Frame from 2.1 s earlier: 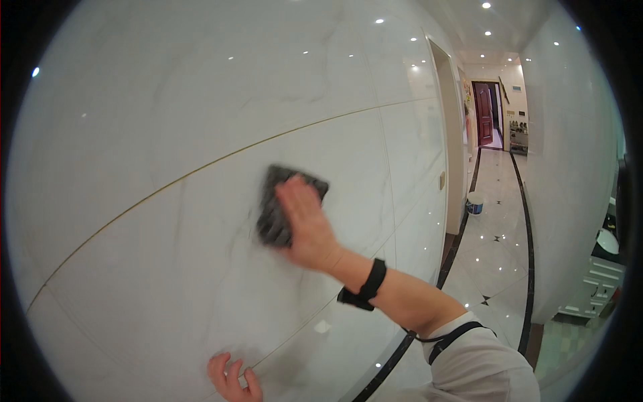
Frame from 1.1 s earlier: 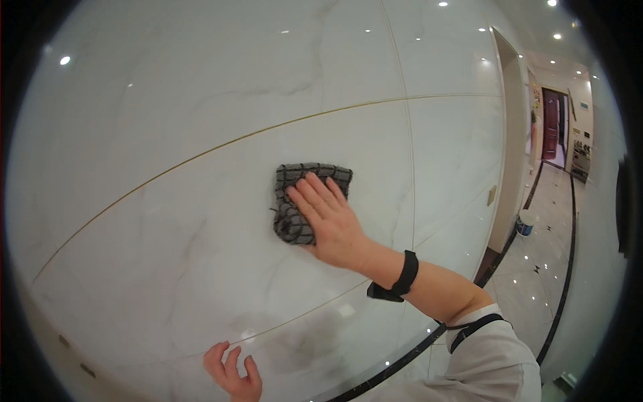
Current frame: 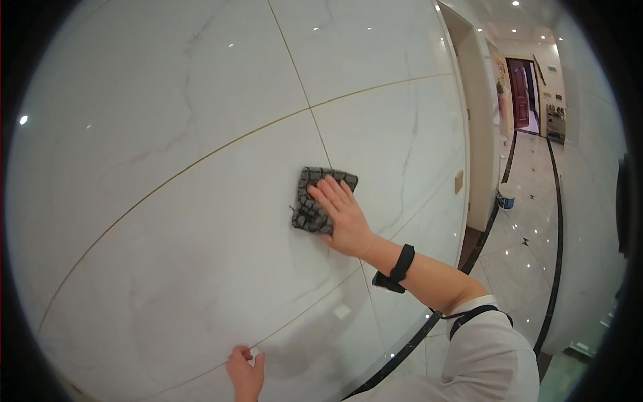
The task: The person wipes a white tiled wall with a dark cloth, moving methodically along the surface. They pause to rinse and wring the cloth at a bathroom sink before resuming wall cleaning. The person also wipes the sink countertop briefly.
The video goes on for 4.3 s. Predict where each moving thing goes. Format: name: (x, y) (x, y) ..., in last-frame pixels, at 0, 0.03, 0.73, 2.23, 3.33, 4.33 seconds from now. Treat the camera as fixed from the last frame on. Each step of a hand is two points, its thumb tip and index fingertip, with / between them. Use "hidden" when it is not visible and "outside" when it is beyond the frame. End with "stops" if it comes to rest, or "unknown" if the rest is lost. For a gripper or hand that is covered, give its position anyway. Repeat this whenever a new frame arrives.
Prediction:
dark gray checked cloth: (320, 199) (323, 189) (326, 171) (457, 151) (449, 80) (450, 73)
left hand: (263, 361)/(249, 354) (264, 358)/(248, 352) (271, 360)/(247, 355) (355, 289)/(339, 275) (353, 273)/(332, 278) (353, 274)/(335, 279)
right hand: (319, 218)/(315, 176) (323, 221)/(315, 178) (323, 203)/(319, 160) (454, 144)/(459, 147) (446, 77)/(451, 74) (447, 73)/(454, 68)

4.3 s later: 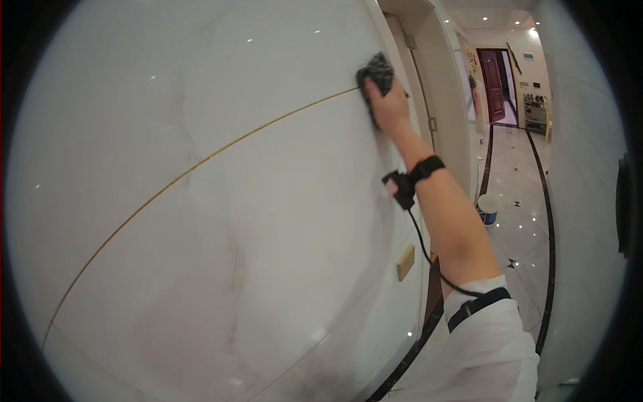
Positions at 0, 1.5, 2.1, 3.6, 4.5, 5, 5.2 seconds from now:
dark gray checked cloth: (375, 82) (324, 255) (367, 274) (399, 279) (350, 302) (257, 399) (292, 350)
right hand: (365, 84)/(384, 71) (311, 279)/(318, 243) (354, 279)/(380, 258) (394, 292)/(407, 268) (344, 320)/(350, 300) outside (295, 366)/(282, 353)

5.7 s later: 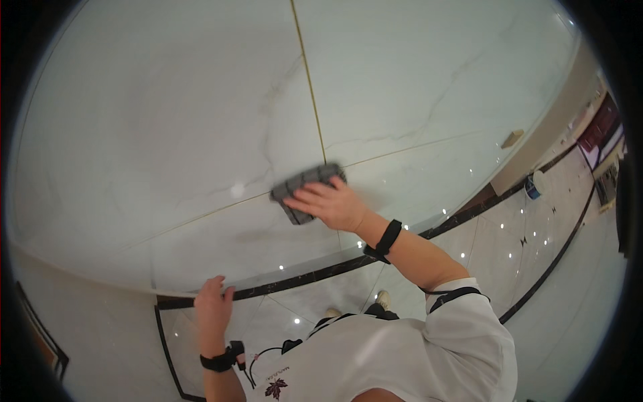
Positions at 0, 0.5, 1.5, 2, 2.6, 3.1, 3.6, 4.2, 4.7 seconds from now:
dark gray checked cloth: (306, 191) (428, 338) (443, 401) outside outside hidden outside (541, 394) (546, 398)
left hand: (230, 290)/(222, 281) (282, 290)/(278, 277) (434, 302)/(436, 289) (523, 373)/(528, 370) outside outside unknown
right hand: (322, 203)/(298, 195) (425, 332)/(432, 332) outside/(444, 401) outside outside unknown

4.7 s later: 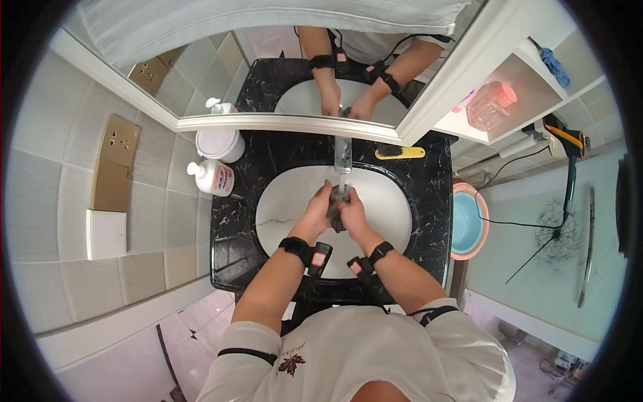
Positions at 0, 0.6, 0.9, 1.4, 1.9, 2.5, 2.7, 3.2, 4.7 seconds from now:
dark gray checked cloth: (338, 208) (332, 199) (337, 214) (330, 208) (330, 201) (329, 205) (345, 215) (337, 219) (350, 218)
left hand: (326, 181)/(335, 191) (322, 189)/(339, 196) (326, 200)/(340, 203) (324, 197)/(339, 198) (320, 194)/(340, 194) (321, 197)/(338, 199) (330, 202)/(342, 202) (325, 202)/(340, 205) (336, 199)/(326, 176)
right hand: (336, 201)/(339, 189) (332, 197)/(336, 198) (340, 189)/(344, 192) (331, 195)/(337, 194) (324, 208)/(328, 203) (322, 206)/(329, 203) (346, 186)/(352, 189) (336, 194)/(342, 195) (344, 213)/(341, 214)

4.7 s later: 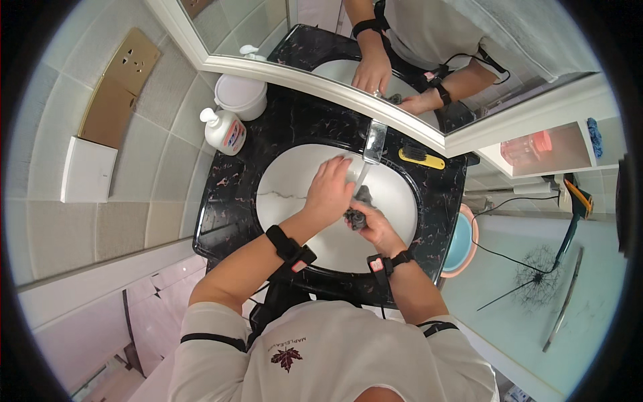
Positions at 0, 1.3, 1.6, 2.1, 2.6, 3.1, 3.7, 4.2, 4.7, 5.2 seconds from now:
dark gray checked cloth: (358, 210) (359, 234) (351, 230) (364, 243) (362, 256) (345, 237) (364, 263) (346, 243) (342, 244) (356, 233)
left hand: (355, 188)/(351, 162) (349, 225)/(360, 218) (341, 230)/(344, 225) (352, 237)/(365, 225) (356, 244)/(359, 237) (335, 236)/(338, 232) (355, 258)/(365, 246) (339, 243)/(341, 239) (333, 247)/(335, 244) (364, 223)/(364, 225)
right hand: (353, 203)/(349, 204) (357, 248)/(358, 225) (351, 234)/(356, 214) (366, 244)/(355, 247) (350, 261)/(350, 249) (334, 243)/(350, 225) (359, 275)/(364, 270) (334, 249)/(347, 233) (337, 252)/(349, 237) (349, 250)/(366, 229)

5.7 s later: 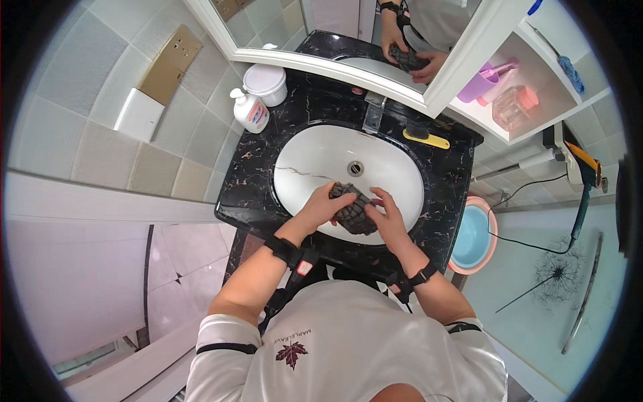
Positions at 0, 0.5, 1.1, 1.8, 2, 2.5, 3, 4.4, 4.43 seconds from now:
dark gray checked cloth: (353, 210) (312, 198) (254, 212) (221, 182) (236, 203) (262, 205) (281, 144) (408, 255) (418, 259)
left hand: (354, 196)/(351, 195) (285, 172)/(300, 171) (235, 212)/(244, 196) (198, 194)/(201, 160) (216, 234)/(224, 208) (244, 211)/(235, 197) (227, 253)/(225, 247) (220, 250)/(221, 236) (219, 250)/(220, 236)
right hand: (367, 209)/(369, 195) (333, 238)/(327, 230) (269, 221)/(272, 217) (246, 193)/(238, 177) (260, 220)/(253, 207) (272, 211)/(282, 185) (284, 154)/(286, 145) (388, 265)/(408, 255) (397, 263)/(417, 255)

